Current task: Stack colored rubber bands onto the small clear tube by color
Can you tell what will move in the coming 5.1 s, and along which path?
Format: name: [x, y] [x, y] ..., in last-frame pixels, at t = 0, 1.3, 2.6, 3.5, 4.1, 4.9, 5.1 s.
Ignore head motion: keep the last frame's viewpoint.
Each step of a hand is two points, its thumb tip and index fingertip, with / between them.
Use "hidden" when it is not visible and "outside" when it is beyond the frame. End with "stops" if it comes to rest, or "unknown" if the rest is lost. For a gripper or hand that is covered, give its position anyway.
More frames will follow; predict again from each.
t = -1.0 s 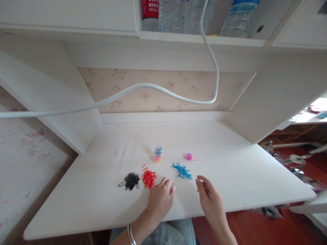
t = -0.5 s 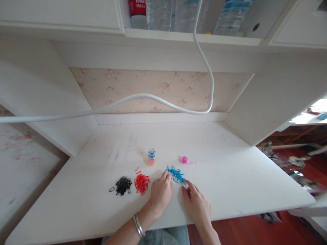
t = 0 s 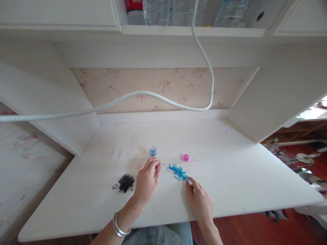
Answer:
blue rubber band: [163, 164] [153, 149] hidden hidden hidden hidden hidden
blue rubber band: [187, 178] [187, 179] [151, 151] hidden hidden hidden hidden
blue rubber band: hidden hidden hidden [175, 177] [162, 167] [151, 149] hidden
left hand: [160, 166]/[161, 165] [150, 149]/[151, 149] [159, 198]/[163, 201] [173, 179]/[174, 177] [159, 166]/[160, 169] [146, 148]/[149, 148] [141, 153]/[145, 153]
right hand: [189, 184]/[188, 179] [191, 185]/[189, 183] [157, 148]/[157, 149] [181, 181]/[184, 179] [187, 178]/[187, 179] [190, 178]/[189, 178] [192, 177]/[192, 176]

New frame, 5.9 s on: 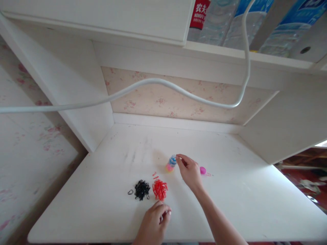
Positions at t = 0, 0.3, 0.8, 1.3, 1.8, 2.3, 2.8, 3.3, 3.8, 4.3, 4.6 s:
blue rubber band: hidden hidden hidden [193, 183] [187, 177] [176, 158] hidden hidden hidden hidden hidden
blue rubber band: hidden hidden hidden hidden [200, 195] [199, 194] [198, 194] [177, 158] hidden hidden hidden
left hand: [169, 211]/[173, 214] [170, 213]/[174, 217] [189, 201]/[189, 199] [193, 189]/[194, 190] [184, 179]/[184, 178] [174, 160]/[173, 160] [172, 190]/[173, 190] [166, 206]/[167, 214] [166, 207]/[168, 214] [185, 194]/[188, 195] [186, 181]/[186, 179]
right hand: [179, 157]/[176, 157] [194, 164]/[191, 164] [209, 196]/[209, 191] [210, 197]/[207, 191] [201, 202]/[200, 196] [201, 200]/[199, 195] [202, 199]/[198, 197] [181, 159]/[179, 159] [192, 163]/[189, 163] [212, 196]/[208, 189] [212, 196]/[207, 194]

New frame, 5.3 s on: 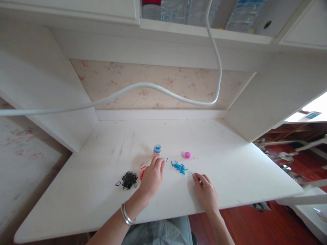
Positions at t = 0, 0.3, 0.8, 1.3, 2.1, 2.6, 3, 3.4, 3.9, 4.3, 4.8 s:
blue rubber band: [167, 160] [155, 145] hidden hidden hidden hidden hidden hidden hidden hidden hidden
blue rubber band: [191, 172] [191, 173] [190, 173] [180, 158] hidden hidden hidden hidden hidden hidden hidden
left hand: [164, 162]/[165, 161] [152, 147]/[153, 146] [152, 147]/[154, 146] [162, 189]/[165, 193] [160, 191]/[164, 195] [166, 188]/[170, 192] [175, 177]/[175, 176] [176, 170]/[176, 171] [172, 170]/[173, 171] [171, 167]/[173, 169] [171, 167]/[173, 170]
right hand: [195, 175]/[193, 176] [195, 176]/[193, 176] [194, 176]/[192, 176] [183, 161]/[181, 161] [173, 149]/[170, 151] [192, 171]/[190, 168] [190, 172]/[187, 169] [191, 172]/[187, 170] [190, 172]/[187, 170] [190, 173]/[187, 167] [190, 172]/[188, 172]

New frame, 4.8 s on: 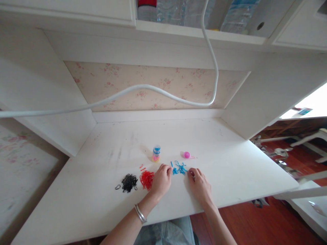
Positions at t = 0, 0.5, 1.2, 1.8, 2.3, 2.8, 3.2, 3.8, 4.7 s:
blue rubber band: [171, 168] [168, 163] [158, 147] hidden hidden hidden hidden hidden hidden
blue rubber band: [187, 171] [187, 170] [187, 170] [179, 158] [156, 147] hidden hidden hidden hidden
blue rubber band: hidden hidden hidden hidden hidden hidden [173, 171] [170, 167] [157, 148]
left hand: [171, 168]/[172, 171] [168, 163]/[170, 166] [156, 146]/[158, 147] [164, 196]/[166, 202] [160, 195]/[163, 200] [164, 194]/[167, 198] [169, 175]/[172, 172] [166, 169]/[170, 170] [155, 150]/[155, 147]
right hand: [190, 173]/[188, 172] [190, 172]/[188, 173] [190, 172]/[188, 172] [183, 161]/[180, 161] [159, 146]/[157, 148] [186, 163]/[183, 162] [187, 168]/[184, 167] stops

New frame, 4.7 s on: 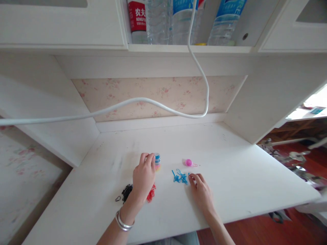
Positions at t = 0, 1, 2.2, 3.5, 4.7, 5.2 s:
blue rubber band: [189, 175] [156, 156] hidden hidden hidden hidden
blue rubber band: hidden hidden [186, 179] [185, 181] [161, 158] [155, 156]
left hand: [154, 158]/[155, 156] [165, 208]/[171, 211] [172, 182]/[173, 182] [148, 165]/[148, 163] [155, 202]/[160, 201] [155, 202]/[160, 201]
right hand: [191, 178]/[188, 177] [158, 156]/[156, 157] [188, 180]/[185, 181] [188, 182]/[186, 183] [165, 157]/[164, 159] [161, 155]/[161, 157]

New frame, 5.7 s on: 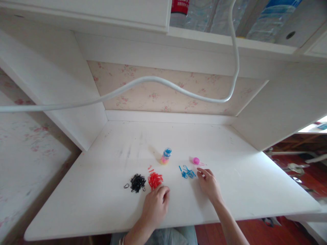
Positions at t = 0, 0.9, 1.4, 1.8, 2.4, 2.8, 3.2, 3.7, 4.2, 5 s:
blue rubber band: hidden [182, 168] [180, 167] [181, 167] [170, 150] hidden hidden hidden hidden hidden
blue rubber band: hidden [192, 174] [194, 170] [195, 170] [195, 170] [191, 163] [169, 150] [166, 150] hidden hidden
left hand: [166, 193]/[170, 194] [183, 175]/[183, 176] [183, 175]/[183, 175] [182, 173]/[181, 174] [169, 153]/[168, 151] [170, 181]/[172, 177] [170, 204]/[175, 205] [169, 207]/[175, 207] [170, 208]/[174, 210] [172, 207]/[177, 209]
right hand: [198, 172]/[195, 169] [196, 175]/[193, 176] [199, 173]/[195, 173] [199, 174]/[195, 173] [199, 173]/[195, 173] [194, 167]/[192, 168] [173, 150]/[171, 152] [170, 151]/[166, 151] [170, 147]/[168, 151] [179, 153]/[175, 152]

